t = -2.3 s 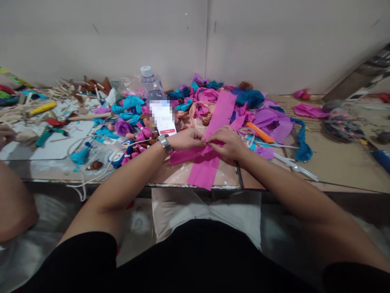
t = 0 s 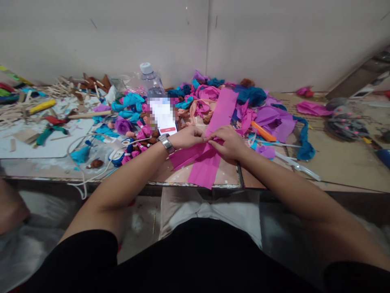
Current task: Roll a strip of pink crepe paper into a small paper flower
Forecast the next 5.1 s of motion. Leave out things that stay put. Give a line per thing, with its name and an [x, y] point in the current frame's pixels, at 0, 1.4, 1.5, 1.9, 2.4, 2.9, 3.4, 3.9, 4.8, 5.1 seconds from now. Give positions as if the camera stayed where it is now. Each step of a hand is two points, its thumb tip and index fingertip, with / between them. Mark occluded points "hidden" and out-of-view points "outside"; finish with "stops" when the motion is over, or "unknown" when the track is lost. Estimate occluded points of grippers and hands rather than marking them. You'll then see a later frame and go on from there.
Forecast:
pink crepe paper strip: [204, 148] [209, 144] [209, 144] [209, 144] [210, 144] [209, 143] [209, 144] [209, 142] stops

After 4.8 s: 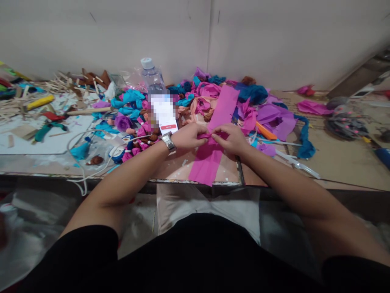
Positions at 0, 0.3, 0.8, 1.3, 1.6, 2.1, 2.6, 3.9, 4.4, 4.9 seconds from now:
pink crepe paper strip: [210, 139] [210, 138] [211, 137] [210, 138] [210, 136] [211, 132] [211, 131] [208, 124] [206, 122] [211, 135]
left hand: [207, 141]/[202, 142] [208, 138]/[204, 141] [210, 136]/[204, 141] [210, 137]/[205, 141] [203, 136]/[202, 139] [202, 126]/[207, 126] [206, 129]/[210, 123] [194, 111]/[197, 109] [188, 104]/[194, 106] [208, 134]/[210, 130]
right hand: [212, 136]/[211, 136] [212, 136]/[212, 136] [213, 136]/[212, 136] [212, 135]/[212, 136] [217, 132]/[216, 134] [220, 127]/[220, 130] [217, 127]/[217, 129] [225, 119]/[222, 119] [225, 120]/[222, 119] [214, 130]/[212, 128]

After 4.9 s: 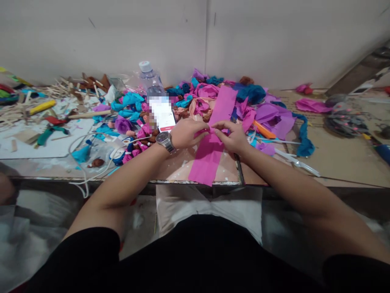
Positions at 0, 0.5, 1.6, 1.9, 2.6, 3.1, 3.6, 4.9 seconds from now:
pink crepe paper strip: [210, 135] [208, 139] [201, 145] [199, 146] [200, 146] [202, 145] [206, 143] [210, 139]
left hand: [207, 135]/[209, 131] [209, 136]/[204, 140] [206, 138]/[204, 143] [204, 139]/[205, 143] [208, 136]/[205, 141] [208, 137]/[206, 141] [210, 137]/[207, 140] [209, 138]/[203, 142]
right hand: [212, 131]/[210, 129] [211, 134]/[207, 133] [209, 137]/[207, 136] [209, 138]/[206, 137] [209, 137]/[208, 137] [208, 137]/[209, 138] [210, 136]/[210, 137] [214, 134]/[213, 136]

